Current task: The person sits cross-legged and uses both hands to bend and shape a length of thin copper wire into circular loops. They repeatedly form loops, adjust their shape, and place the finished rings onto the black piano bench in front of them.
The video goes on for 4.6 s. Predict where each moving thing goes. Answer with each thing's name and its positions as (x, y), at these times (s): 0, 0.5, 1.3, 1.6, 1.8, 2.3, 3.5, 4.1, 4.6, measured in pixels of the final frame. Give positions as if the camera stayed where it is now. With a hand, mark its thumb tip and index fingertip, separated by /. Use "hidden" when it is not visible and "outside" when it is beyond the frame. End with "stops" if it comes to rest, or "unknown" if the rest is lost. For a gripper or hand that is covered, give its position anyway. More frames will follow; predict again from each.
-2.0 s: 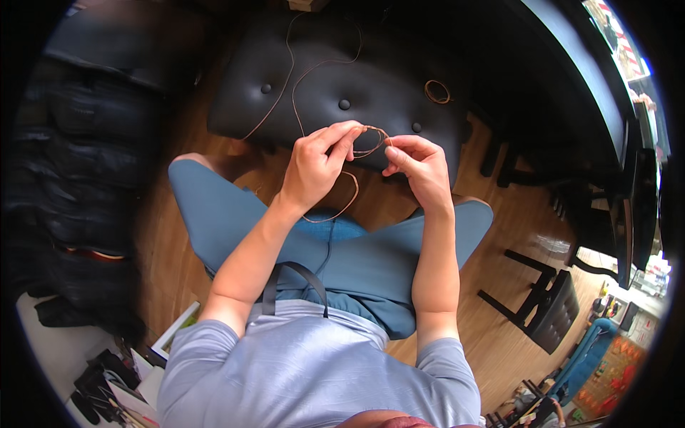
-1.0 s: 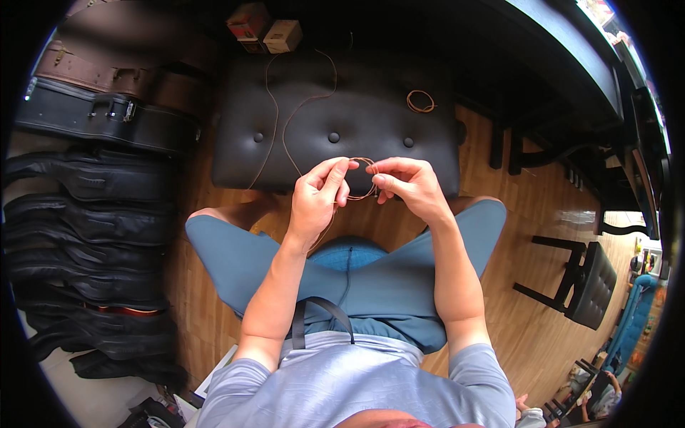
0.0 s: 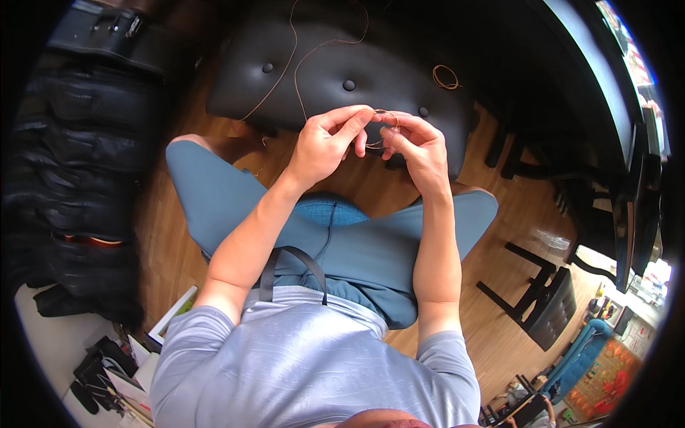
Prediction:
thin copper wire: (379, 131) (390, 131) (374, 98) (367, 102) (360, 101) (367, 110) (364, 139) (374, 143) (371, 157)
left hand: (365, 113)/(376, 117) (369, 116)/(382, 124) (334, 91)/(356, 89) (333, 88)/(353, 90) (327, 85)/(348, 88) (342, 93)/(359, 97) (359, 125)/(363, 127) (364, 126)/(371, 122) (365, 135)/(371, 135)
right hand: (388, 130)/(386, 115) (420, 118)/(416, 100) (407, 115)/(381, 116) (464, 115)/(453, 100) (477, 116)/(465, 102) (408, 119)/(389, 119) (445, 113)/(433, 107) (422, 119)/(412, 118) (399, 127)/(389, 126)

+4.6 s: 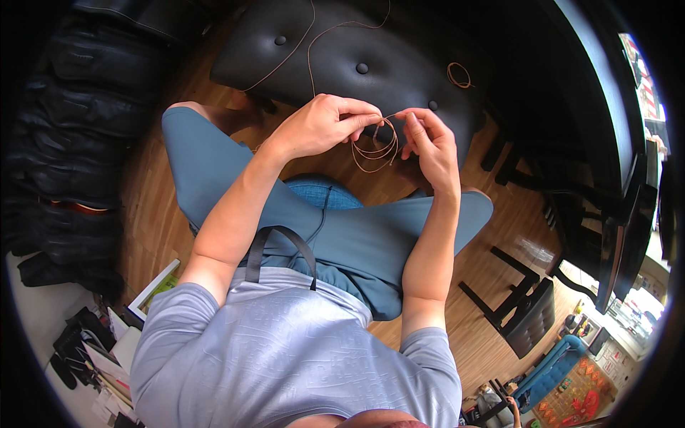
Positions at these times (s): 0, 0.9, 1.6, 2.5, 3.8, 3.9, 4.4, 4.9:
thin copper wire: (376, 142) (378, 129) (373, 134) (389, 134) (407, 133) (400, 134) (393, 110) (419, 103)
left hand: (373, 120)/(378, 120) (369, 106)/(375, 106) (368, 106)/(375, 102) (356, 73)/(368, 76) (363, 101)/(365, 102) (365, 90)/(370, 93) (375, 103)/(387, 108) (375, 140)/(385, 118)
right hand: (409, 116)/(397, 114) (417, 115)/(410, 117) (397, 120)/(385, 122) (401, 120)/(395, 119) (423, 121)/(413, 119) (416, 123)/(407, 121) (411, 111)/(403, 109) (438, 106)/(430, 102)

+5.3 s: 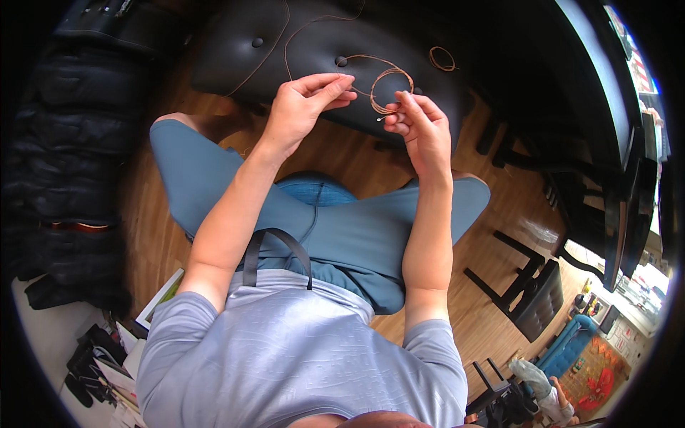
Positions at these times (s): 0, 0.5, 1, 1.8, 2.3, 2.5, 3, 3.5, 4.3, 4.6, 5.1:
thin copper wire: (392, 90) (374, 95) (383, 88) (366, 80) (368, 88) (366, 91) (365, 91) (366, 92) (367, 98) (365, 92) (372, 91)
left hand: (342, 81)/(351, 78) (349, 92)/(357, 98) (366, 128)/(371, 96) (337, 77)/(355, 79) (341, 80)/(356, 80) (341, 80)/(355, 81) (341, 81)/(354, 82) (342, 80)/(355, 82) (346, 85)/(356, 90) (343, 82)/(353, 84) (350, 84)/(360, 85)
right hand: (407, 97)/(396, 96) (388, 96)/(379, 97) (401, 91)/(394, 91) (404, 93)/(393, 77) (394, 93)/(385, 86) (388, 97)/(375, 94) (390, 96)/(381, 92) (390, 95)/(383, 89) (382, 98)/(377, 90) (400, 90)/(396, 86) (390, 93)/(390, 84)

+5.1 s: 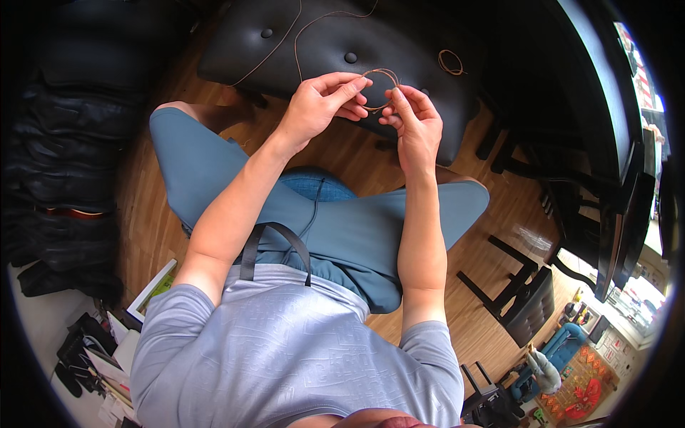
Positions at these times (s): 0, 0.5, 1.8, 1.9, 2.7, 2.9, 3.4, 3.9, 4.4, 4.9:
thin copper wire: (379, 90) (381, 92) (413, 33) stops
thin copper wire: (295, 44) (295, 44) (295, 44) (376, 6) (344, 52) (349, 56) (345, 56) (295, 36) (309, 209) (245, 288)
left hand: (359, 81)/(368, 83) (359, 87)/(365, 81) (370, 21)/(362, 5) (368, 25)/(359, 10) (349, 62)/(352, 68) (352, 71)/(355, 76) (351, 73)/(353, 82) (361, 75)/(350, 84) (346, 122)/(310, 128) (125, 164)/(126, 185)
right hand: (398, 92)/(397, 84) (402, 92)/(398, 88) (418, 86)/(409, 86) (417, 87)/(408, 87) outside outside outside outside unknown

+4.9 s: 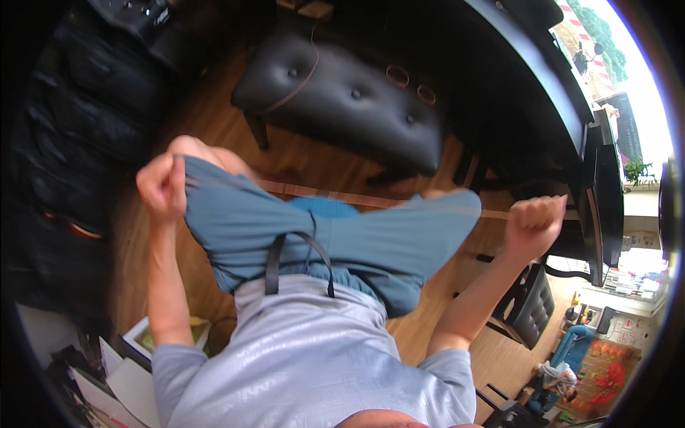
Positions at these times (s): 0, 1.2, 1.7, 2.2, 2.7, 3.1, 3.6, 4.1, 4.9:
thin copper wire: (348, 198) (371, 174) (358, 161) (348, 189) (350, 194) (338, 172) (341, 173) (341, 202) (349, 173)
left hand: (181, 154)/(171, 179) (178, 112)/(174, 142) (190, 83)/(183, 112) (194, 113)/(188, 142) (189, 123)/(185, 150) (184, 120)/(183, 145) (175, 114)/(177, 136) stops
right hand: (566, 195)/(549, 223) (534, 215)/(522, 230) (530, 208)/(519, 227) (512, 199)/(504, 219) (509, 202)/(505, 220) (506, 198)/(501, 219) (510, 199)/(505, 219) (514, 195)/(509, 217) (517, 196)/(509, 216)

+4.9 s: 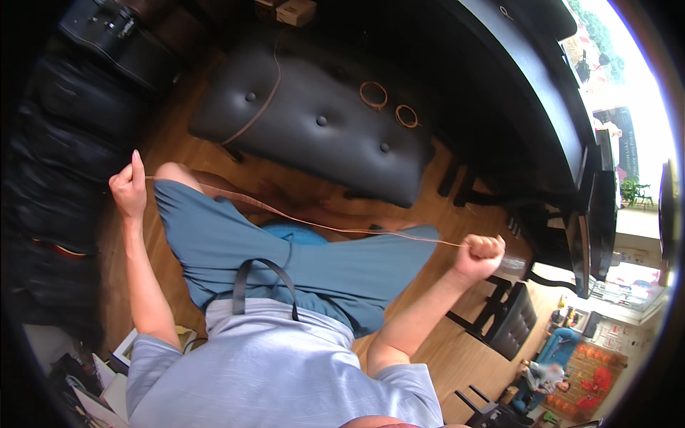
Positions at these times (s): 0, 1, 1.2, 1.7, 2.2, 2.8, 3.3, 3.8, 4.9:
thin copper wire: (303, 221) (308, 202) (306, 210) (311, 216) (320, 240) (310, 220) (306, 186) (318, 256) (339, 253)
left hand: (136, 151)/(138, 173) (144, 154)/(145, 176) (146, 154)/(149, 175) (150, 153)/(151, 171) (153, 149)/(154, 168) (159, 149)/(159, 174) (157, 156)/(155, 182) (196, 166)/(187, 188) (351, 222)/(352, 224)
right hand: (497, 232)/(487, 253) (491, 228)/(482, 248) (492, 227)/(482, 247) (493, 231)/(483, 249) (492, 216)/(483, 235) (494, 229)/(486, 248) (500, 233)/(488, 252) (504, 228)/(493, 246) (412, 192)/(387, 218)

